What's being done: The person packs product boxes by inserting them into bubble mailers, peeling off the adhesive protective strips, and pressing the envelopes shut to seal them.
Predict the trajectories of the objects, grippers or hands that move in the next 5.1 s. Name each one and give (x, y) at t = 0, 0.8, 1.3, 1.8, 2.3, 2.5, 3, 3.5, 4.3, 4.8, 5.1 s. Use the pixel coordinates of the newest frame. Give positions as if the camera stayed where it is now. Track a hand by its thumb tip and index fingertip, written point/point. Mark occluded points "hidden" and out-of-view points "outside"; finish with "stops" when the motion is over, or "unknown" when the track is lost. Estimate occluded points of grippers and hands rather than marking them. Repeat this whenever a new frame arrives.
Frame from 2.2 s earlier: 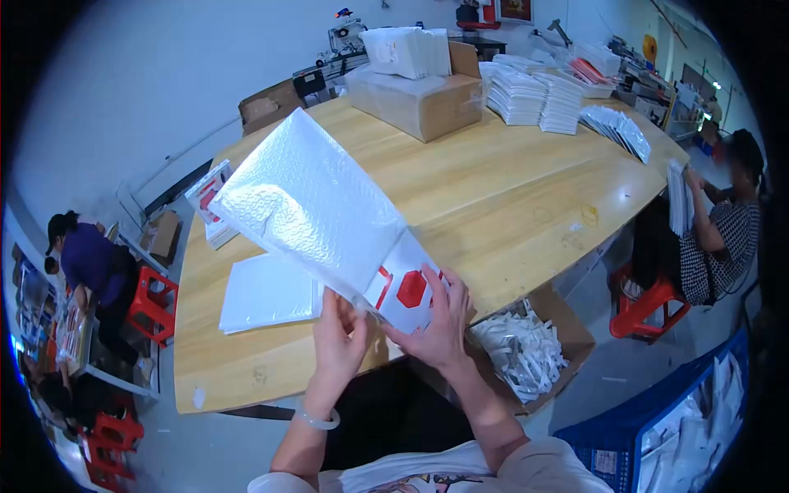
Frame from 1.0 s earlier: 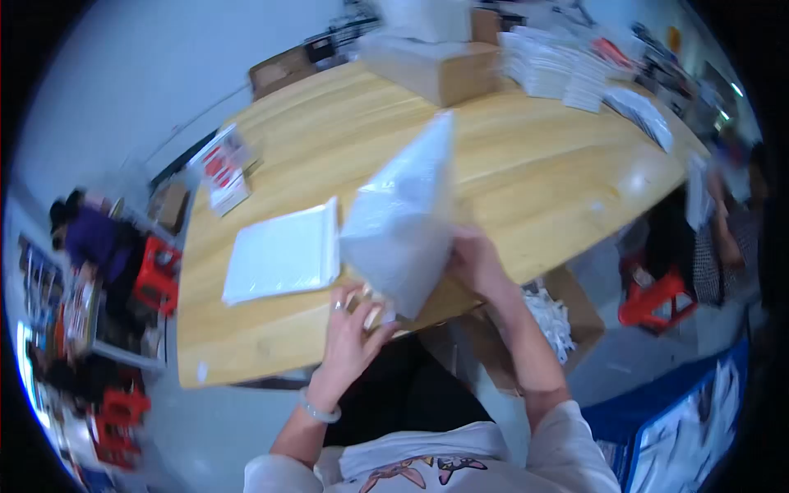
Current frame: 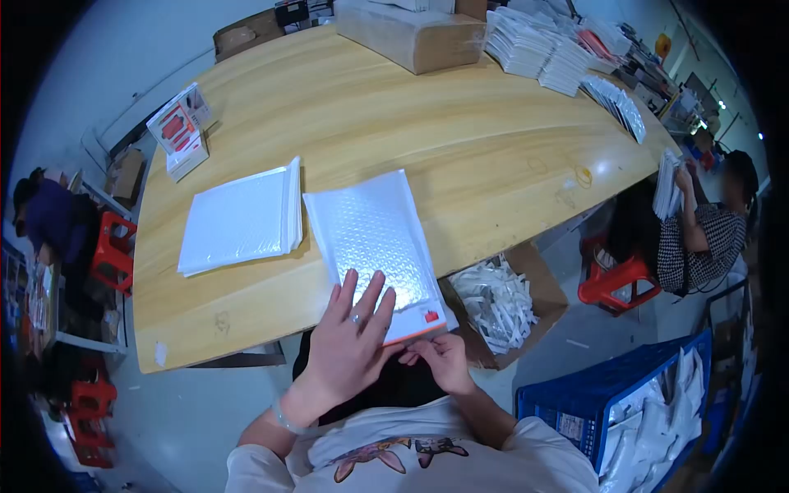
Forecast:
white bubble mailer: (374, 253) (355, 249) (374, 239) (396, 244) (383, 251) (382, 230) (380, 250) (391, 252) (394, 267) (393, 264) (390, 256)
white box with red charger picture: (419, 324) (396, 315) hidden hidden hidden hidden hidden hidden hidden hidden hidden
white adhesive protective strip: hidden hidden hidden hidden hidden hidden hidden (422, 318) (549, 274) hidden hidden
left hand: (395, 341)/(396, 289) (361, 336)/(364, 288) (370, 282)/(378, 249) (379, 287)/(387, 256) (391, 308)/(397, 329) (390, 299)/(392, 314) (385, 315)/(388, 337) (380, 319)/(387, 323) (355, 336)/(359, 324) (365, 333)/(376, 330) (352, 333)/(354, 330)
right hand: (411, 359)/(408, 348) (382, 336)/(379, 321) (404, 321)/(403, 309) (420, 323)/(426, 306) (419, 281)/(399, 256) (418, 269)/(400, 247) (393, 341)/(381, 334) (390, 339)/(389, 336) (538, 278)/(543, 272) (474, 302)/(468, 299) (453, 299)/(453, 299)

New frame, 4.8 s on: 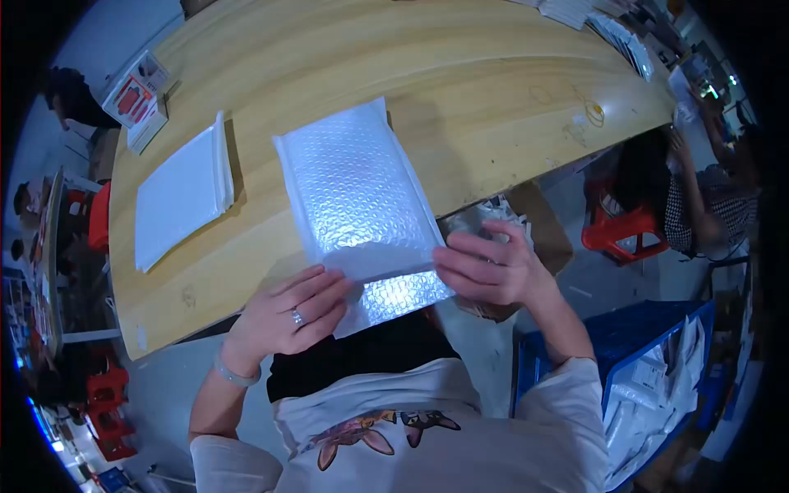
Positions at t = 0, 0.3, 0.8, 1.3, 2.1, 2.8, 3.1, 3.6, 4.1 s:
white bubble mailer: (357, 216) (354, 204) (338, 184) (336, 187) (676, 392) hidden hidden hidden hidden
windowed red charger box: (136, 91) (136, 91) (136, 91) (136, 91) (136, 91) (136, 91) (133, 91) (238, 73) (313, 53)
white box with red charger picture: (147, 128) (147, 128) (147, 128) (147, 128) (147, 128) (147, 128) (147, 128) (147, 128) (145, 112)
left hand: (328, 303)/(338, 301) (316, 302)/(316, 299) (292, 251)/(286, 256) (312, 251)/(304, 238) (341, 324)/(348, 311) (128, 176)/(117, 167) (114, 117)/(98, 134) (200, 93)/(202, 76) (165, 115)/(153, 107)
right hand: (463, 258)/(455, 257) (437, 256)/(435, 256) (417, 210)/(422, 219) (402, 230)/(403, 204) (659, 372)/(657, 368) (328, 123)/(309, 95) (284, 110)/(275, 87) (288, 84)/(301, 44) (305, 65)/(319, 40)

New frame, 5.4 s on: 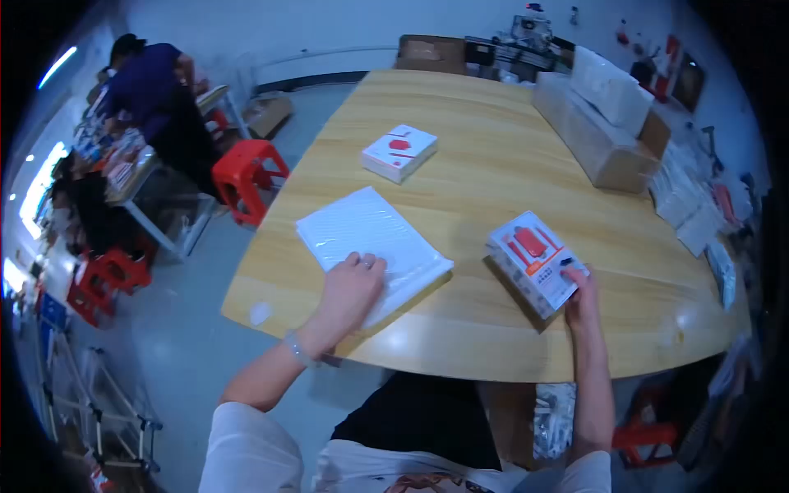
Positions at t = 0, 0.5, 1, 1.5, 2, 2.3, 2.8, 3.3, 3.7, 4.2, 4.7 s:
white bubble mailer: (372, 249) (385, 236) (384, 244) (384, 234) (468, 161) (450, 202) (601, 231) (545, 199) (538, 216) (453, 287) (506, 366)
windowed red charger box: (536, 261) (456, 335) (474, 311) (481, 307) (517, 299) (519, 301) (531, 321) (546, 349) (541, 343) (542, 404) (538, 455)
left hand: (379, 281)/(378, 274) (399, 280)/(393, 277) (403, 306)/(395, 303) (414, 305)/(406, 302) (461, 287)/(444, 259) (487, 311)/(478, 278) (538, 343)/(534, 293) (508, 340)/(508, 308) (484, 332)/(484, 327) (468, 366)/(453, 327) (488, 426)/(494, 370)
right hand: (568, 271)/(568, 266) (494, 326)/(502, 320) (511, 303)/(515, 302) (516, 300)/(517, 301) (543, 309)/(539, 305) (548, 310)/(542, 304) (542, 347)/(558, 315) (584, 323)/(589, 307) (570, 310)/(571, 299) (536, 368)/(536, 358) (498, 447)/(535, 408)

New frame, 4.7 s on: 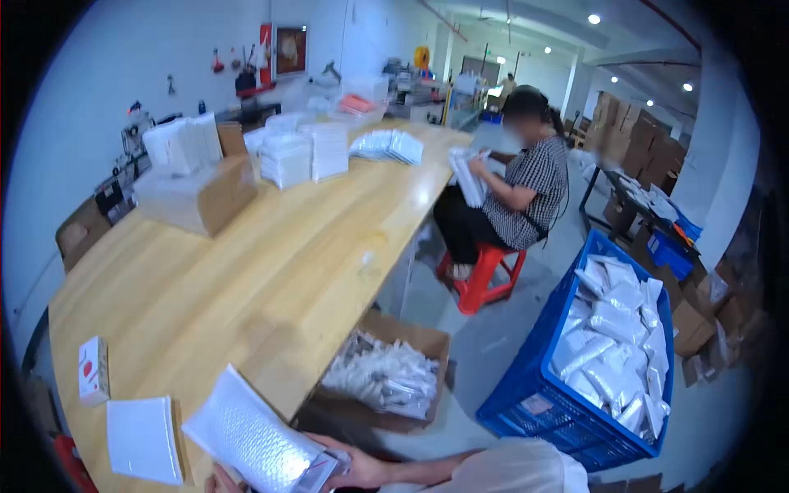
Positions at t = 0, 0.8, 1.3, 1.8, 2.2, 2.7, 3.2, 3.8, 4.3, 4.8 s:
white bubble mailer: (256, 438) (255, 424) (236, 406) (221, 416) (230, 420) (242, 410) (247, 416) (251, 427) (251, 420) (235, 425)
white adhesive protective strip: hidden hidden hidden hidden hidden (295, 444) (303, 448) (392, 350) hidden hidden
left hand: (289, 485)/(235, 458) (267, 447)/(255, 404) (246, 429)/(243, 397) (238, 444)/(221, 413) (247, 483)/(266, 484) (249, 482)/(260, 480) (253, 480)/(262, 478) (261, 489)/outside (267, 483)/(269, 469) (249, 487)/(249, 479)
right hand: (325, 481)/(307, 435) (298, 487)/(299, 489) (284, 463)/(290, 468) (254, 415)/(228, 389) (278, 481)/(260, 476) (270, 488)/(268, 485) (279, 489)/(283, 487) (390, 355)/(391, 349) (324, 415)/(310, 414) (296, 437)/(294, 431)

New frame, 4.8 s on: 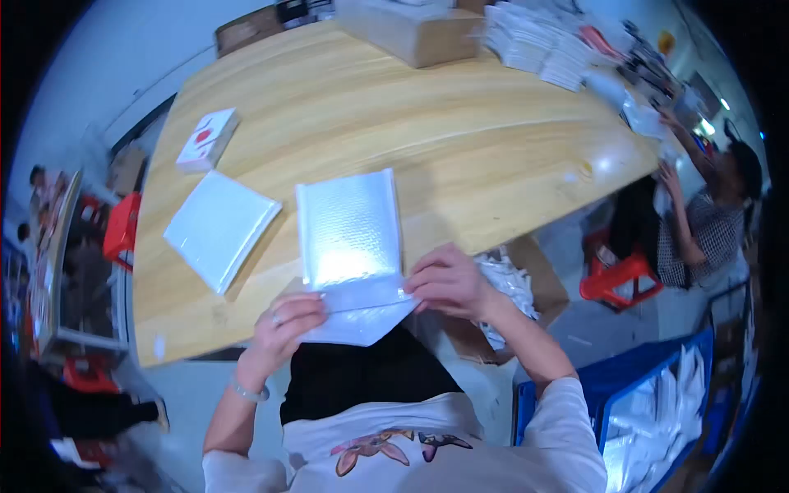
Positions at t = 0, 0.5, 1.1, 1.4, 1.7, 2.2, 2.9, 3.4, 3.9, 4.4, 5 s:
white bubble mailer: (353, 253) (346, 238) (348, 251) (397, 306) (629, 327) hidden hidden hidden hidden hidden hidden
white bubble mailer: (222, 230) (222, 230) (222, 230) (222, 230) (222, 230) (222, 230) (222, 230) (222, 230) (206, 243) (232, 243) (261, 245)
white box with red charger picture: (207, 139) (207, 139) (207, 139) (207, 139) (207, 139) (207, 139) (208, 140) (330, 163) (363, 210) (383, 214) (385, 277)
left hand: (315, 324)/(321, 316) (300, 281)/(301, 284) (327, 310)/(315, 294) (382, 373)/(383, 366) (408, 369)/(427, 365) (241, 279)/(230, 247) (205, 161)/(177, 150) (294, 189)/(302, 142) (226, 290)/(208, 265) (224, 308)/(226, 285) (249, 309)/(248, 297)
right hand: (412, 303)/(415, 295) (412, 266)/(419, 273) (396, 278)/(408, 266) (442, 333)/(443, 313) (627, 369)/(631, 353) (634, 378)/(642, 373) (365, 173)/(358, 161) (377, 148)/(396, 114) (391, 239)/(411, 211) (383, 272)/(398, 220) (433, 308)/(419, 303)

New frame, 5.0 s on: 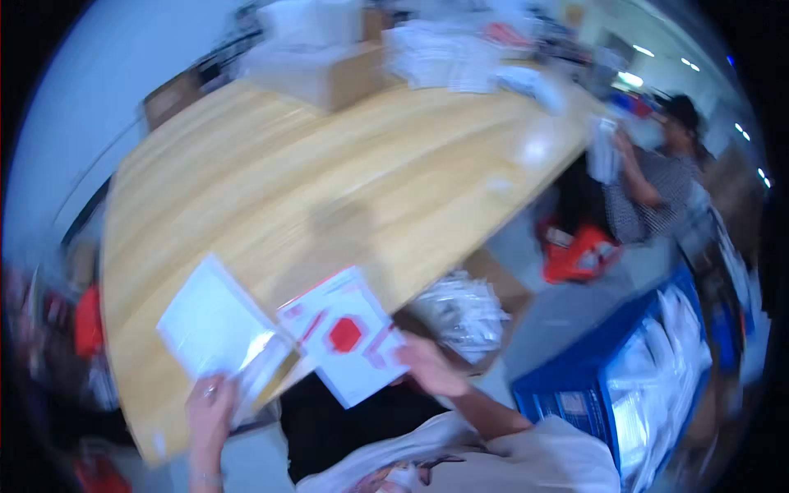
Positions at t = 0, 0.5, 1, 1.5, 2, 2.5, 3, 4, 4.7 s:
white bubble mailer: (224, 333) (222, 327) (230, 315) (215, 321) (223, 316) (261, 213) (184, 253) (237, 299) (257, 349)
white box with red charger picture: (345, 335) (322, 416) (333, 381) (349, 376) (341, 372) (318, 356) (291, 335) hidden (341, 390)
left hand: (232, 394)/(228, 383) (248, 392)/(247, 372) (258, 384)/(248, 374) (259, 384)/(254, 389) (275, 394)/(258, 388) (281, 356)/(256, 320) (236, 373)/(212, 347) (279, 381)/(275, 367) (307, 403)/(255, 369)
right hand: (396, 353)/(383, 351) (367, 397)/(345, 390) (376, 375)/(358, 372) (387, 368)/(367, 370) (384, 368)/(363, 362) (337, 336)/(313, 303) (320, 299)/(302, 284) (303, 290)/(294, 289) (357, 396)/(347, 364)

